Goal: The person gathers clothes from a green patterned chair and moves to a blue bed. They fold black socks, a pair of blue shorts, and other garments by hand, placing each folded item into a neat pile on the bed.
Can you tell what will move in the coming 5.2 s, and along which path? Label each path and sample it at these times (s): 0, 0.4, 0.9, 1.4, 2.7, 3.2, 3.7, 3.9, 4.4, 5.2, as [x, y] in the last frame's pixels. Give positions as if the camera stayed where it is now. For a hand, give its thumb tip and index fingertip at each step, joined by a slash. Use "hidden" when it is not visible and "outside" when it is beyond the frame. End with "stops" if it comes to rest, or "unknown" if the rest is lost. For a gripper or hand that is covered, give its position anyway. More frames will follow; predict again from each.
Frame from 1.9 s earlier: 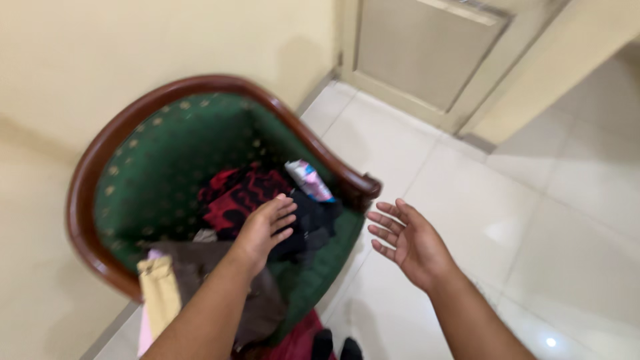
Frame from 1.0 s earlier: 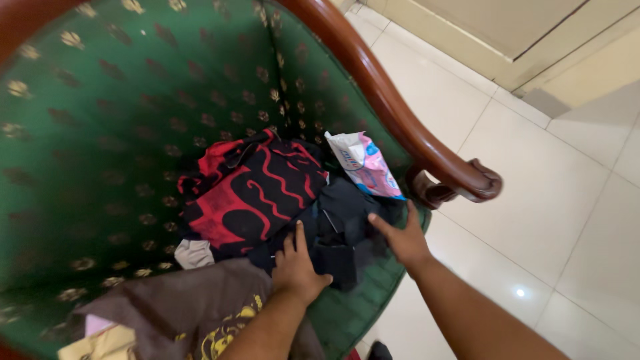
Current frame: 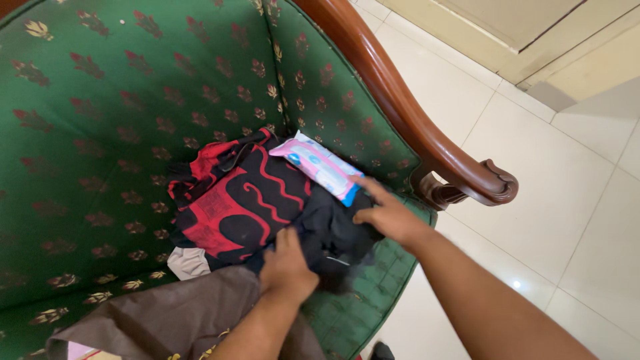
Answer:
bundle of dark socks: [335, 240] [335, 250] [321, 275] [331, 279] [340, 304] [331, 299] [339, 283] [334, 267] [329, 246] [309, 267]
pink and blue wipes pack: [320, 168] [369, 211] stops
red and black patterned garment: [242, 196] [242, 196] [242, 196] [242, 196] [242, 196] [244, 203] [264, 193] [258, 192] stops
left hand: [309, 275]/[290, 225] [304, 279]/[294, 223] [294, 322]/[298, 280] [349, 294]/[331, 268] [323, 290]/[323, 277] [272, 249]/[256, 199] [310, 236]/[291, 196] [309, 227]/[310, 188] [313, 210]/[313, 189] [285, 253]/[255, 225]
right hand: [356, 220]/[350, 180] [356, 246]/[366, 210] [341, 296]/[350, 242] [325, 305]/[357, 252] [344, 315]/[329, 318] [340, 312]/[364, 288] [342, 290]/[383, 268] [341, 275]/[370, 247] [329, 247]/[359, 197] [321, 282]/[347, 212]

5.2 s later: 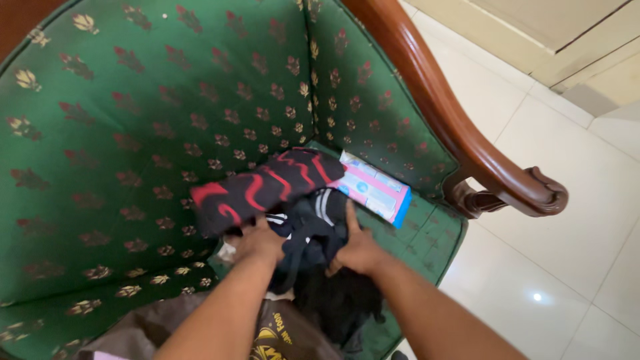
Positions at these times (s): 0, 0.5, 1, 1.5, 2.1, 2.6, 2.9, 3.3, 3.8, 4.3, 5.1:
bundle of dark socks: [318, 260] [338, 284] [363, 298] [457, 327] [560, 252] outside outside outside outside outside outside
left hand: [294, 246]/[264, 218] [345, 263]/[340, 227] [378, 285]/[381, 228] [512, 347]/[526, 259] outside outside outside outside outside outside outside
right hand: [330, 275]/[355, 206] [335, 318]/[378, 238] [350, 310]/[360, 276] [392, 303]/[405, 268] [545, 252]/[551, 230] outside outside outside outside outside outside

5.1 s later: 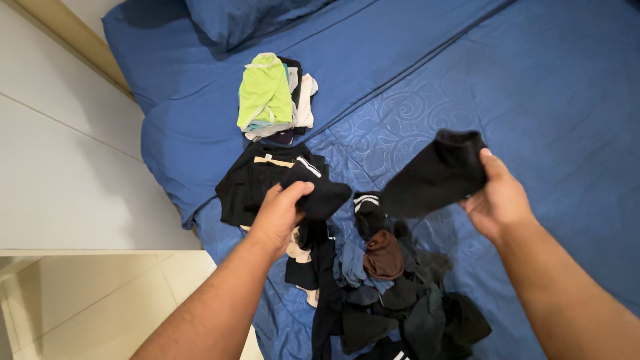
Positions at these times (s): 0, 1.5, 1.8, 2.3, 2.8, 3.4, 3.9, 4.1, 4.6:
plain black ankle sock: [436, 176] [399, 189] stops
long black sock with white logo: [316, 196] [271, 200] [289, 186] stops
black sock with three white stripes: [369, 212] [339, 191] [317, 190] [274, 203] [288, 235] [262, 247] [263, 270] [255, 261] [253, 229]
left hand: [307, 188]/[313, 185] [223, 159]/[230, 149] [254, 143]/[230, 139] [243, 215]/[260, 203] [250, 221]/[285, 221] [255, 234]/[266, 234] [217, 257]/[234, 260] [203, 241]/[219, 247] [232, 245]/[219, 255]
right hand: [482, 157]/[470, 152] [357, 197]/[356, 198] [321, 185]/[324, 182] [311, 198]/[313, 185] [323, 200]/[325, 191] [280, 259]/[282, 248] [307, 252]/[298, 252] [308, 248]/[293, 246] [259, 252]/[257, 246]

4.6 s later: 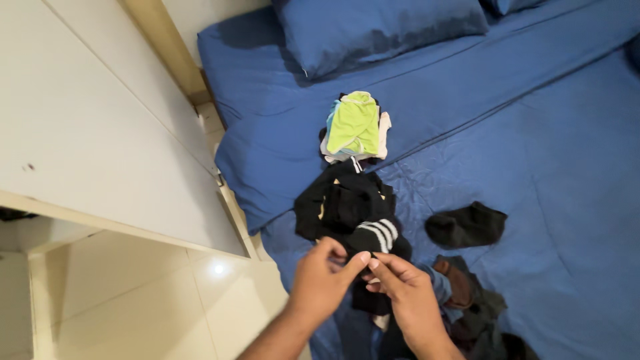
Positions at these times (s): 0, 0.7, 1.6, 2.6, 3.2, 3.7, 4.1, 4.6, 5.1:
black sock with three white stripes: [368, 242] [327, 222] [360, 233] [345, 225] [398, 218] [384, 216] [374, 218] [375, 223] [380, 233]
left hand: [360, 254]/[342, 261] [315, 235]/[306, 226] [368, 227]/[360, 236] [264, 192]/[267, 192] [403, 229]/[389, 215] [369, 221]/[363, 222] [364, 215]/[362, 221] [368, 215]/[363, 218] [375, 220]/[371, 221]
right hand: [377, 263]/[368, 258] [350, 219]/[342, 218] [363, 246]/[355, 236] [423, 238]/[417, 232] [413, 215]/[404, 210] [403, 223]/[398, 221] [391, 226]/[391, 229] [386, 226]/[387, 231] [406, 222]/[403, 224]

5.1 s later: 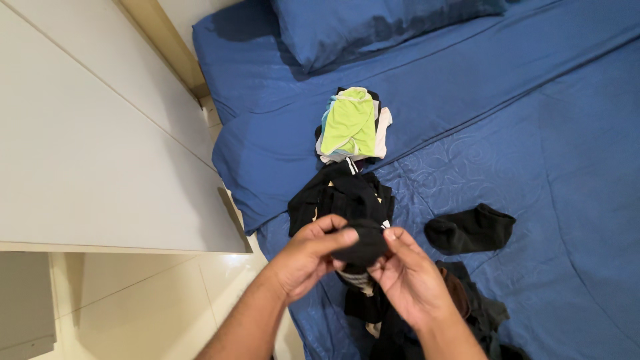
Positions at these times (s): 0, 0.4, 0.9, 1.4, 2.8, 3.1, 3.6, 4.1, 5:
black sock with three white stripes: [360, 245] [359, 240] [344, 237] [327, 235] [357, 249] [359, 257] [350, 243] [364, 246] [363, 238]
left hand: [352, 232]/[350, 233] [354, 247]/[344, 244] [329, 223]/[332, 226] [310, 217]/[318, 214] [278, 211]/[281, 212] [294, 208]/[299, 215] [340, 236]/[339, 231] [348, 245]/[348, 239] [341, 240]/[344, 232]
right hand: [390, 233]/[387, 234] [375, 240]/[377, 236] [361, 246]/[369, 246] [364, 232]/[360, 236] [408, 244]/[395, 246] [415, 243]/[410, 234] [367, 243]/[356, 242] [381, 236]/[378, 248] [389, 244]/[392, 240]

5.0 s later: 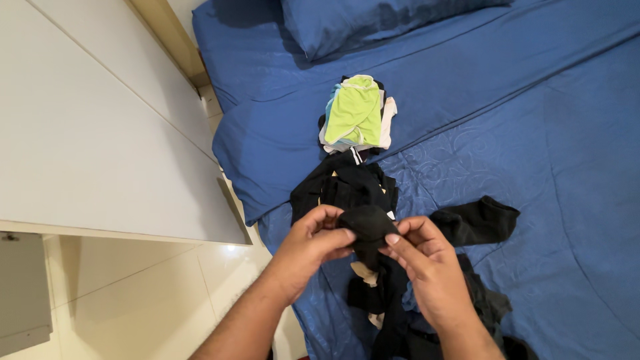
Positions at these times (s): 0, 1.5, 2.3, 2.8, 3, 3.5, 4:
black sock with three white stripes: [368, 230] [342, 216] [351, 248] [320, 275] [319, 273] [346, 266] [374, 272]
left hand: [345, 232]/[348, 224] [299, 212]/[312, 224] [288, 222]/[300, 235] [278, 244]/[267, 260] [282, 243]/[275, 259] [314, 253]/[302, 260] [330, 265]/[318, 267]
right hand: [394, 237]/[397, 232] [379, 243]/[369, 242] [393, 258]/[380, 256] [353, 269]/[339, 277] [341, 262]/[328, 266] [346, 263]/[339, 249] [395, 261]/[377, 262]

